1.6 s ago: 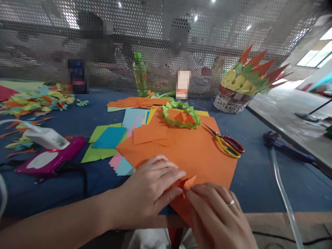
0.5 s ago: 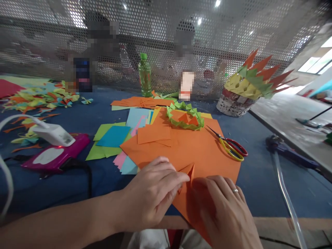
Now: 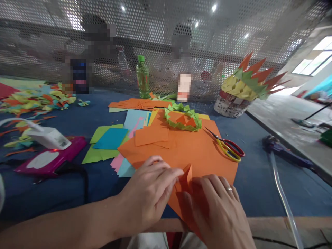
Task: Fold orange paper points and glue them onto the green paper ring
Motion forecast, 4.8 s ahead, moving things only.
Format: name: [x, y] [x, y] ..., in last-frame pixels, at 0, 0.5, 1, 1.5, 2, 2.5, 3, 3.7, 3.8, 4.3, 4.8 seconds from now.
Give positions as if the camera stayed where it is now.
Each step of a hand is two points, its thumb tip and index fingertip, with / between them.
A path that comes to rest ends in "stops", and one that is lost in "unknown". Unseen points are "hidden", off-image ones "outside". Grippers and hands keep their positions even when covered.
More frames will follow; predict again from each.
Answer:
folded orange paper point: [186, 179] [191, 179] [193, 190] [193, 188] [196, 188] [198, 188] [197, 188] [196, 186] stops
left hand: [171, 180]/[185, 176] [175, 189]/[191, 182] [183, 199]/[193, 193] [190, 207]/[190, 193] [193, 196]/[193, 195] [194, 197]/[195, 193] [194, 194]/[195, 189] [189, 185]/[190, 193] [189, 186]/[190, 192] [189, 185]/[190, 191] [183, 185]/[194, 185]
right hand: [192, 193]/[195, 189] [209, 186]/[196, 182] [208, 203]/[199, 199] [205, 198]/[197, 195] [207, 198]/[201, 196] [205, 195]/[200, 197] [206, 195]/[204, 196] [206, 194]/[203, 192] [204, 194]/[204, 192] [206, 192]/[206, 189] [209, 191]/[207, 187]

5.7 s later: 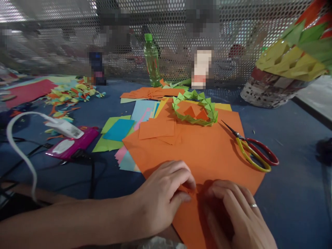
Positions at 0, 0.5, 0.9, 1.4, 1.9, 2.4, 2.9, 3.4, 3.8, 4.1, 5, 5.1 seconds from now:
folded orange paper point: [197, 191] [197, 190] [195, 192] [197, 200] [190, 202] [192, 204] [192, 200] [187, 194] [188, 191] [188, 191] [190, 189] [190, 189]
left hand: [184, 193]/[192, 192] [185, 192]/[191, 192] [189, 192]/[186, 194] [187, 189]/[189, 194] [188, 186]/[187, 188] [193, 244]/[186, 224] [187, 208]/[189, 208] [179, 205]/[180, 210] [172, 210]/[170, 214] [173, 208]/[172, 213] [181, 209]/[187, 200] [182, 206]/[189, 199]
right hand: [210, 203]/[209, 198] [222, 202]/[206, 185] [212, 193]/[204, 195] [220, 204]/[208, 198] [212, 223]/[196, 219] [205, 219]/[188, 213] [202, 211]/[195, 207] [199, 200]/[193, 204] [197, 198]/[197, 198] [196, 197]/[198, 200] [200, 195]/[203, 197] [203, 195]/[204, 197]

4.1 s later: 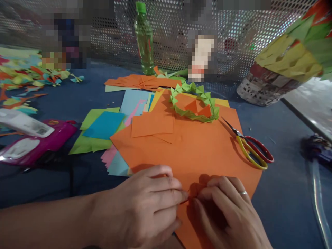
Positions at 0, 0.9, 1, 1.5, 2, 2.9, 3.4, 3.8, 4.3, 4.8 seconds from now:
folded orange paper point: [191, 195] [193, 193] [193, 192] [194, 192] [194, 190] [193, 195] [191, 192] [191, 195] [195, 200] outside
left hand: [178, 219]/[176, 222] [188, 220]/[192, 207] [188, 216]/[194, 206] [189, 221]/[192, 208] [185, 219]/[194, 208] [175, 221]/[188, 216] [177, 226]/[188, 221] [179, 229]/[186, 222] [175, 208]/[195, 209] unknown
right hand: [198, 200]/[201, 203] [202, 198]/[207, 201] [206, 197]/[207, 200] [203, 201]/[207, 197] [201, 197]/[206, 194] [209, 194]/[204, 183] [190, 194]/[200, 185] [204, 191]/[210, 185] [220, 201]/[211, 199] outside

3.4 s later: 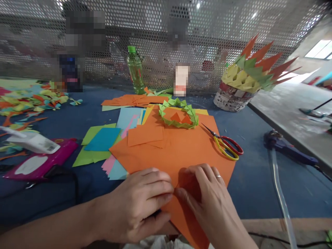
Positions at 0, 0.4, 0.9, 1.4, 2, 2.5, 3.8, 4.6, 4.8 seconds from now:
folded orange paper point: [179, 184] [179, 186] [182, 187] [198, 226] [193, 173] [180, 161] [174, 154] [178, 158] [178, 158]
blue hot glue gun: [288, 147] [288, 147] [288, 147] [288, 147] [286, 150] [274, 143] [229, 168] [224, 175] [224, 175]
left hand: [168, 208]/[176, 203] [170, 210]/[176, 204] [165, 193]/[180, 190] outside/[211, 209] [206, 173]/[192, 178] [190, 157]/[179, 163] [179, 147]/[178, 159] [181, 151]/[173, 167] [181, 152]/[174, 166]
right hand: [181, 188]/[187, 178] [192, 184]/[195, 178] [201, 187]/[195, 186] [207, 225]/[195, 231] [308, 163]/[304, 155] [278, 147]/[281, 142] [219, 189]/[216, 187] [210, 192]/[209, 191] [210, 192]/[209, 191]

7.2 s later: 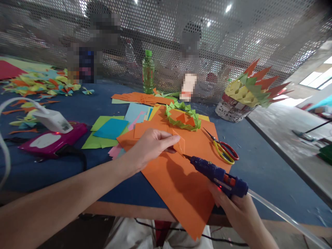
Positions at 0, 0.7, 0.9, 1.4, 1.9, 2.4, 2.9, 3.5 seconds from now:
folded orange paper point: [178, 143] [176, 138] [176, 139] [180, 143] [179, 141] [180, 142] [172, 128] hidden
blue hot glue gun: [219, 176] [219, 176] [242, 176] [285, 156] [274, 149] [256, 146] stops
green paper ring: [183, 117] [183, 117] [183, 117] [183, 117] [183, 117] [183, 117] [182, 115] [176, 155]
left hand: [182, 139]/[182, 148] [179, 132]/[176, 142] [180, 133]/[177, 141] [186, 135]/[180, 143] [184, 135]/[179, 143] [186, 137]/[181, 144] [179, 121]/[174, 131] unknown
right hand: [210, 182]/[215, 198] [210, 184]/[209, 192] [231, 185]/[230, 177] [281, 155]/[282, 156] [267, 148]/[269, 144] [251, 136]/[249, 130] [191, 129]/[189, 122] [180, 189]/[172, 192]

